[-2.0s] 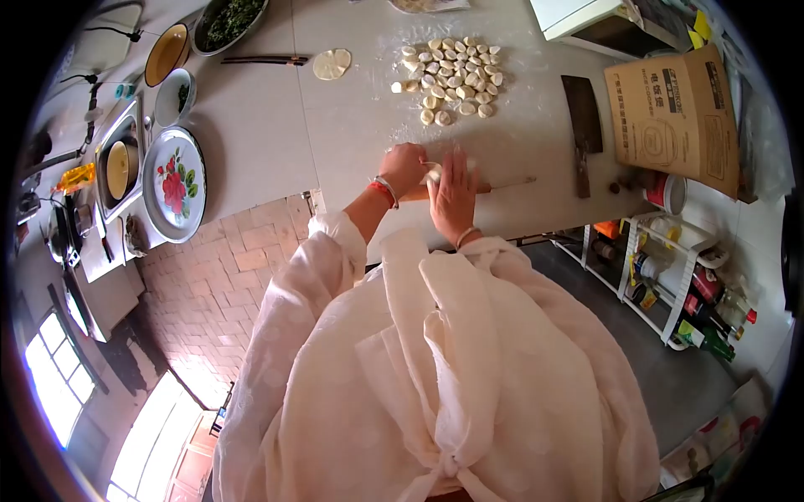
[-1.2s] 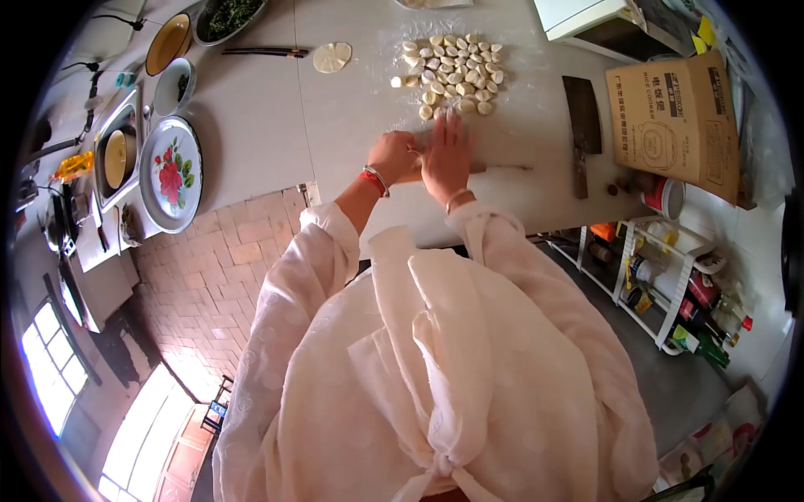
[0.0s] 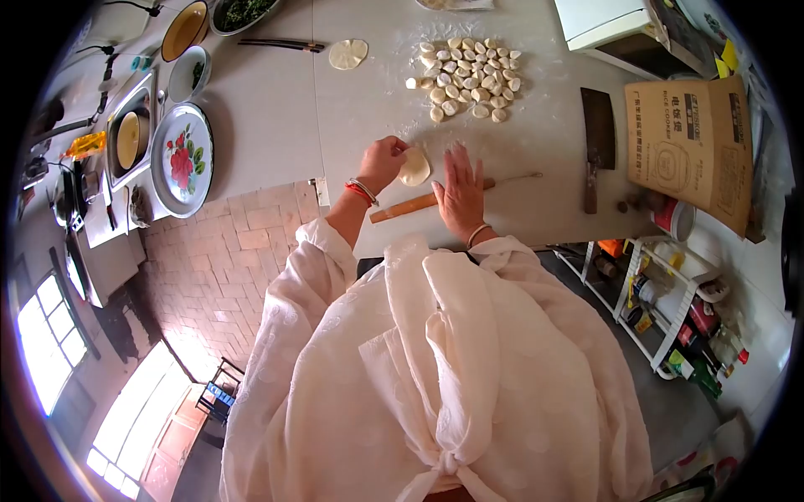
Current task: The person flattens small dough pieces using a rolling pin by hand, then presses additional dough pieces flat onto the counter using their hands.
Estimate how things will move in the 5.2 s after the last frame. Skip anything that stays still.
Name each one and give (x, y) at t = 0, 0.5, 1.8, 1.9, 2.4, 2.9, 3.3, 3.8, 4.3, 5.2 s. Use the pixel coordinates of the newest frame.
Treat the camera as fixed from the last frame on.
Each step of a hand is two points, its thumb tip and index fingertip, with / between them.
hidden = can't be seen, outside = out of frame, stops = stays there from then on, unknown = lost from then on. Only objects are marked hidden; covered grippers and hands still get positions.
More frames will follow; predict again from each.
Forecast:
wooden rolling pin: (455, 195) (448, 173) (459, 177) (464, 190) (474, 190) stops
dough piece: (413, 167) (418, 166) (430, 164) (419, 149) (321, 88) stops
dough piece: hidden hidden hidden hidden hidden (436, 116) (458, 163) hidden hidden hidden
left hand: (404, 156)/(407, 151) (420, 164)/(415, 157) (423, 155)/(417, 150) (406, 142)/(406, 136) (322, 91)/(308, 74) (446, 132)/(435, 121) (464, 166)/(456, 154) (492, 144)/(497, 110) (471, 118)/(466, 132) (458, 135)/(454, 136)
right hand: (434, 184)/(448, 152) (424, 145)/(438, 117) (441, 164)/(461, 134) (444, 190)/(463, 159) (446, 187)/(462, 157) (463, 194)/(476, 168) (477, 198)/(484, 174) (480, 202)/(488, 177) (484, 208)/(491, 185) (479, 203)/(487, 181)

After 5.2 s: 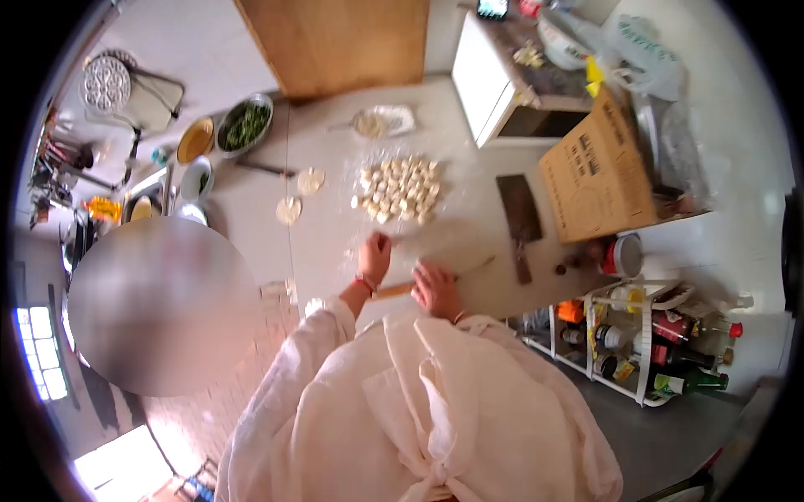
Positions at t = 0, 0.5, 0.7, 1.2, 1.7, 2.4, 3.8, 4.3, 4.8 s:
wooden rolling pin: (432, 284) (424, 284) (415, 280) (413, 265) (418, 280) (414, 269) (412, 281) (409, 287) (411, 288)
dough piece: hidden (388, 249) (384, 267) (383, 258) (345, 246) (384, 258) (381, 265) stops
left hand: (389, 238)/(387, 239) (389, 251)/(384, 246) (386, 263)/(385, 262) (383, 262)/(384, 259) (341, 242)/(339, 242) (384, 261)/(380, 258) (378, 266)/(374, 264) stops
right hand: (414, 291)/(417, 271) (409, 286)/(413, 265) (400, 277)/(402, 256) (384, 244)/(393, 219) (397, 265)/(400, 243) (384, 245)/(395, 218) (392, 270)/(399, 245) (395, 275)/(401, 252) (394, 277)/(399, 252)

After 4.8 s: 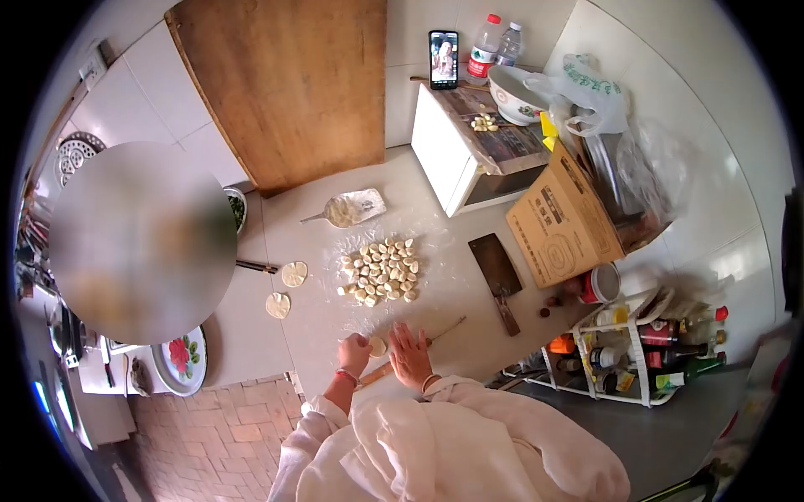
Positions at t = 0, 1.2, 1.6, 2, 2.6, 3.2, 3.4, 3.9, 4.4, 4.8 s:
wooden rolling pin: (407, 359) (401, 353) (403, 360) (401, 357) (398, 349) (398, 352) (388, 341) (385, 336) (387, 341) (395, 350)
dough piece: (376, 346) (377, 349) (370, 341) (365, 326) (374, 343) (370, 340) (369, 335) (367, 333) (369, 338) (367, 342)
left hand: (372, 345)/(367, 343) (375, 347)/(371, 343) (363, 338)/(360, 336) (361, 325)/(356, 322) (370, 336)/(366, 332) (365, 336)/(361, 335) (369, 337)/(367, 336) (367, 335)/(365, 334) (367, 338)/(363, 335) (360, 334)/(358, 332)
right hand: (392, 356)/(393, 332) (386, 344)/(389, 322) (392, 360)/(395, 336) (388, 352)/(389, 331) (382, 340)/(384, 318) (386, 350)/(387, 327) (372, 325)/(374, 302) (371, 320)/(373, 297) (373, 331)/(377, 306) (387, 348)/(386, 323)

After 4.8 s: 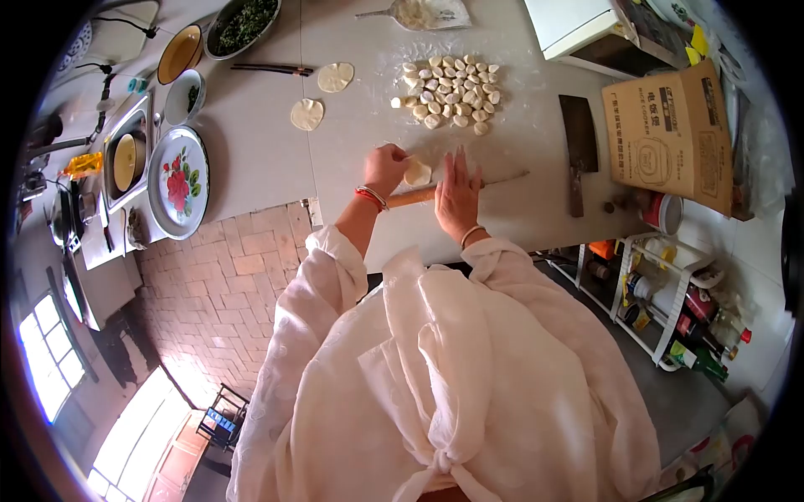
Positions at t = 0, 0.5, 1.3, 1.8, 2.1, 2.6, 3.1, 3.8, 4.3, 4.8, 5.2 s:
wooden rolling pin: (447, 190) (449, 194) (438, 173) (438, 178) (447, 200) (449, 207) (446, 199) stops
dough piece: (417, 172) (418, 166) (421, 173) (420, 175) (415, 182) (426, 173) (336, 73) stops
dough piece: hidden hidden hidden hidden hidden hidden hidden (417, 167) (413, 159) (427, 142) (426, 143)
left hand: (409, 160)/(406, 158) (409, 158)/(405, 157) (422, 162)/(416, 158) (424, 164)/(415, 161) (407, 165)/(403, 161) (418, 169)/(416, 166) (334, 83)/(328, 81) (423, 172)/(415, 162) (423, 165)/(417, 150) (438, 138)/(439, 134) (433, 145)/(437, 140)
right hand: (440, 185)/(449, 154) (443, 190)/(451, 160) (424, 157)/(434, 130) (423, 160)/(434, 132) (435, 208)/(446, 177) (443, 222)/(448, 191) (437, 207)/(442, 180) (438, 204)/(444, 179) (442, 207)/(446, 184) stops

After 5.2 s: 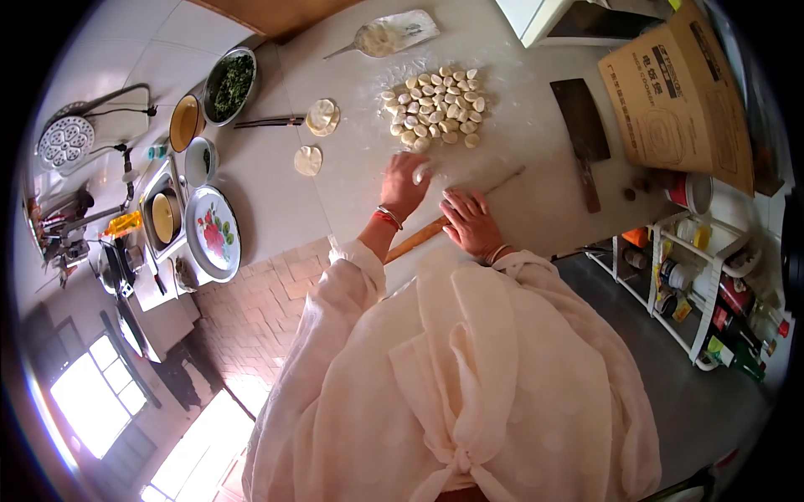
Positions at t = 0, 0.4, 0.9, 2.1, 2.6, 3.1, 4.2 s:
wooden rolling pin: (454, 217) (454, 217) (454, 217) (481, 215) (469, 193) (466, 196) (462, 199)
dough piece: (421, 172) hidden hidden (452, 196) (450, 206) (445, 192) hidden
left hand: (428, 173)/(431, 167) (436, 179)/(425, 156) (459, 175)/(457, 140) (448, 190)/(443, 186) (447, 195)/(441, 191) stops
right hand: (451, 232)/(451, 209) (448, 233)/(446, 212) (450, 229)/(449, 209) (472, 212)/(476, 191) (446, 167)/(448, 135) (445, 171)/(452, 136) (433, 186)/(445, 150)

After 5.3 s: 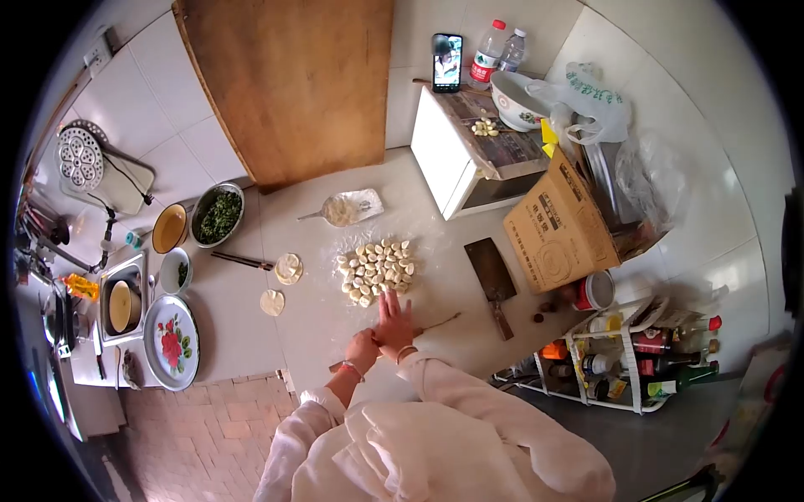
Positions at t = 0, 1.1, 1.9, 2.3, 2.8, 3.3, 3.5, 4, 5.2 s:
wooden rolling pin: (396, 339) (395, 343) (407, 359) (409, 341) (410, 352) (408, 354) (401, 346) (406, 357) (404, 362)
dough piece: hidden hidden (371, 317) (391, 340) (390, 343) (385, 335) (390, 340) (386, 341) (373, 339)
left hand: (378, 339)/(376, 337) (378, 344)/(371, 341) (366, 314)/(362, 311) (388, 336)/(387, 334) (382, 339)/(379, 338) (377, 331)/(374, 330) (385, 340)/(383, 338) (377, 336)/(374, 334) (367, 335)/(364, 333)
right hand: (374, 325)/(384, 296) (377, 321)/(383, 297) (401, 353)/(404, 330) (394, 328)/(398, 304) (401, 343)/(407, 320) (399, 350)/(408, 326) (392, 330)/(400, 306) (402, 351)/(408, 327) (400, 362)/(406, 339)

